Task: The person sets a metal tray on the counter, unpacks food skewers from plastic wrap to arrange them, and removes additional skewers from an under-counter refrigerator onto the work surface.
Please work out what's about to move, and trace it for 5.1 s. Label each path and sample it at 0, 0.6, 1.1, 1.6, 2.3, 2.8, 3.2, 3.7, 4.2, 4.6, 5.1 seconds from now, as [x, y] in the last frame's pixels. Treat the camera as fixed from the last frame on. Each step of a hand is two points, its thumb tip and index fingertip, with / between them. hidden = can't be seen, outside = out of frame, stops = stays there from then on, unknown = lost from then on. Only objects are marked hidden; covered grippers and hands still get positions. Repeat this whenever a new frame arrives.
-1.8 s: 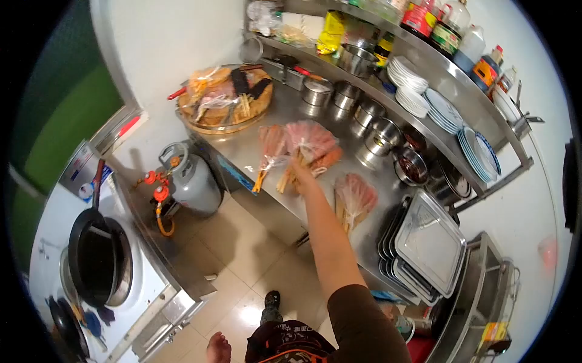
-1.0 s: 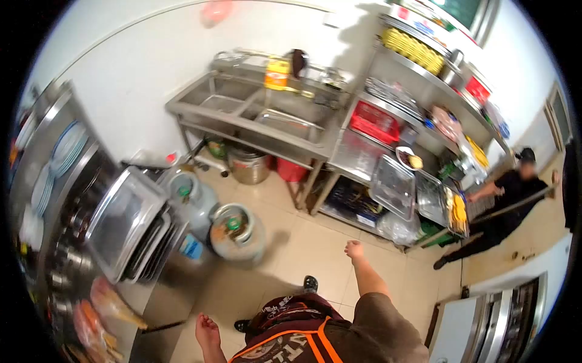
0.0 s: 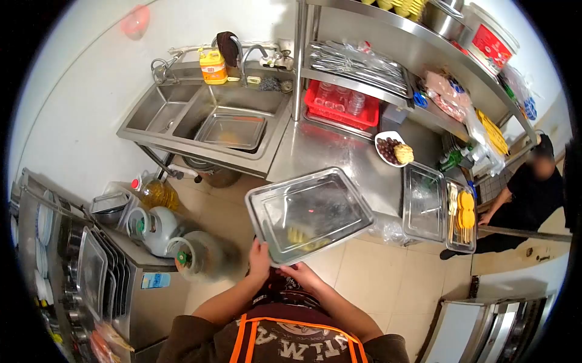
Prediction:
empty steel tray: [308, 216] [212, 127] [229, 134] [242, 115] [242, 115] [242, 115] [242, 115] hidden hidden hidden hidden
empty steel tray: [425, 201] [425, 201] [425, 201] [425, 201] [393, 227] [253, 144] [224, 127] [238, 126] [254, 118] stops
green glass bottle: [452, 158] [452, 158] [452, 158] [452, 158] [452, 158] [452, 158] [452, 158] [452, 158] [452, 158] [444, 157] [429, 146]
left hand: [265, 243]/[266, 236] [173, 135]/[172, 135] [194, 130]/[192, 130] [221, 115]/[223, 115] [361, 213]/[357, 216] [222, 162]/[224, 162] [207, 131]/[210, 133] [211, 131]/[212, 134] [308, 137]/[309, 138] [329, 164]/[330, 163] [360, 153]/[362, 154]
right hand: [281, 269]/[279, 262] [291, 195]/[291, 193] [334, 236]/[331, 238] [407, 236]/[403, 240] [371, 276]/[372, 273] [316, 183]/[307, 182] [315, 210]/[312, 209] [336, 230]/[335, 228] [450, 164]/[462, 164] [446, 147]/[451, 149] [427, 139]/[437, 133]

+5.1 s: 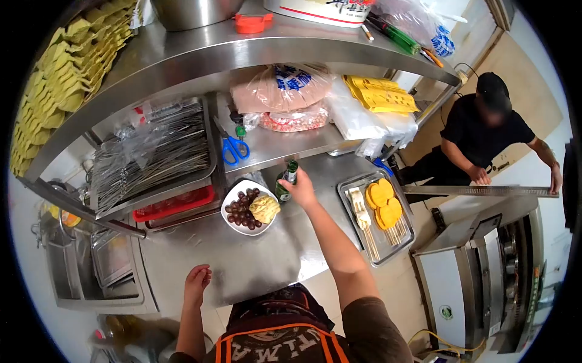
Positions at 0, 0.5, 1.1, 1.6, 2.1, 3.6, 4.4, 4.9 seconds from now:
clear plastic bag: hidden hidden [372, 122] [389, 105] [406, 221] [368, 253] [351, 254] [357, 178]
left hand: [203, 271]/[206, 267] [237, 255]/[239, 252] [342, 236]/[342, 233] [363, 238]/[359, 231] [418, 246]/[430, 211] [367, 262]/[363, 260] [331, 259]/[329, 253] [337, 271]/[346, 256]
right hand: [276, 185]/[287, 164] [401, 132]/[403, 132] [390, 104]/[390, 106] [431, 104]/[429, 107] [438, 203]/[433, 214] [387, 256]/[387, 258] [389, 239]/[385, 225] [405, 212]/[400, 198]

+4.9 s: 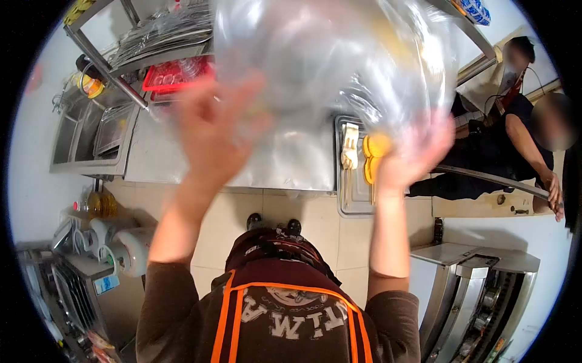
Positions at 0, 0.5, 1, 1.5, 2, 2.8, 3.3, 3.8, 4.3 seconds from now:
clear plastic bag: [332, 64] [303, 178] [316, 164] [315, 166] [319, 160] [297, 158] [314, 157] [315, 154] [316, 152]
large bunch of yellow slice skewers: [372, 158] [372, 158] [378, 157] [385, 159] [326, 204] [313, 149] stops
small bunch of yellow slice skewers: [390, 157] [390, 157] [390, 157] [390, 157] [390, 157] [390, 157] [389, 157] [392, 165] [310, 174]
left hand: [250, 118]/[255, 87] [264, 160]/[267, 140] [275, 180]/[274, 160] [284, 178]/[286, 161] [295, 154]/[295, 147] [259, 179]/[250, 168] [275, 187]/[260, 162] [286, 169]/[286, 165] [291, 152]/[291, 150]
right hand: [376, 118]/[378, 105] [347, 162]/[359, 138] [372, 192]/[383, 190] [380, 190]/[379, 194] [343, 246]/[342, 248] [324, 185]/[327, 185] [390, 188]/[402, 184] [387, 197]/[383, 202] [315, 211]/[313, 215]

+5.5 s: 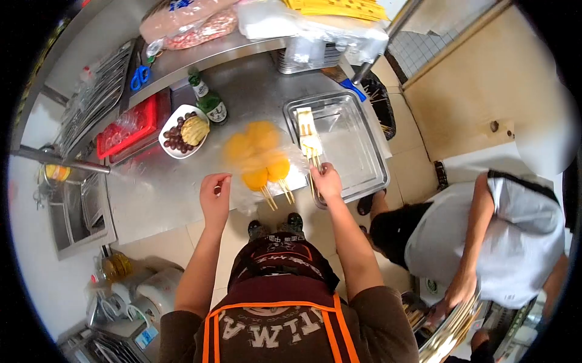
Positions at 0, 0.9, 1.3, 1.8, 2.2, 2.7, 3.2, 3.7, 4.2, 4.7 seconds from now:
clear plastic bag: [258, 162] [256, 157] [249, 158] [253, 158] [250, 159] [251, 163] [253, 161] [245, 169] stops
bunch of pale strip skewers: [309, 134] [264, 189] [249, 189] [257, 174] [228, 183] [236, 183] [228, 168] [222, 169] stops
bunch of white cube skewers: hidden hidden hidden hidden [124, 233] [124, 233] [124, 233] [124, 233] [142, 203] [115, 204]
left hand: [227, 179]/[228, 177] [222, 173]/[222, 170] [216, 185]/[217, 181] [218, 173]/[203, 165] [213, 182]/[193, 179] [209, 201]/[204, 195] [233, 213]/[219, 201] [205, 216]/[197, 209] [162, 234]/[156, 230] [151, 240]/[154, 239]
right hand: [315, 169]/[323, 167] [312, 219]/[309, 219] [271, 208]/[274, 210] [291, 216]/[291, 219] [254, 214]/[256, 217] [263, 217]/[263, 219] [242, 198]/[243, 196] [252, 216]/[250, 205] [266, 227]/[263, 225] [228, 234]/[222, 225]

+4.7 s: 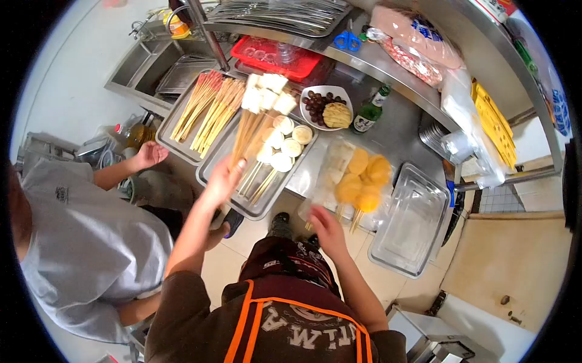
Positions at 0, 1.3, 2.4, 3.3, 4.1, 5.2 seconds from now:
clear plastic bag: [355, 181] [355, 181] [366, 185] [356, 179] [353, 178] [362, 179]
bunch of white cube skewers: [260, 107] [404, 218] [362, 189] [372, 170] [360, 175] [360, 175]
left hand: [243, 162]/[243, 164] [340, 219]/[351, 198] [372, 163]/[374, 160] [364, 185]/[367, 181] [330, 207]/[322, 179] [353, 219]/[356, 208]
right hand: [313, 219]/[312, 208] [374, 243]/[375, 236] [348, 216]/[369, 208] [345, 193]/[353, 189] [370, 216]/[380, 215] [360, 221]/[358, 214]

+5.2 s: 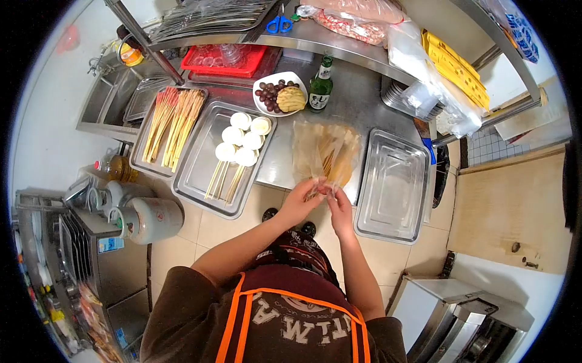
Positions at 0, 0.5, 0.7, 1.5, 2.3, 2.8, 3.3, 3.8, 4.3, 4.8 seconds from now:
bunch of white round slice skewers: [235, 138] [235, 138] [233, 138] [216, 132] [229, 134] [227, 128] [232, 134] [233, 133] [219, 125] [374, 187]
left hand: [321, 195]/[323, 183] [221, 173]/[206, 166] [228, 180]/[219, 174] [207, 171]/[212, 173] [221, 171]/[225, 172] [217, 166]/[217, 159] [226, 175]/[222, 165] [228, 176]/[222, 166] [223, 179]/[227, 181] [290, 214]/[286, 188]
right hand: [330, 196]/[327, 190] [367, 204]/[364, 198] [364, 204]/[362, 198] [328, 212]/[325, 207] [321, 219]/[319, 214] [331, 219]/[329, 213] [336, 218]/[338, 211] [352, 213]/[366, 209] [241, 191]/[245, 182] [346, 231]/[340, 227]

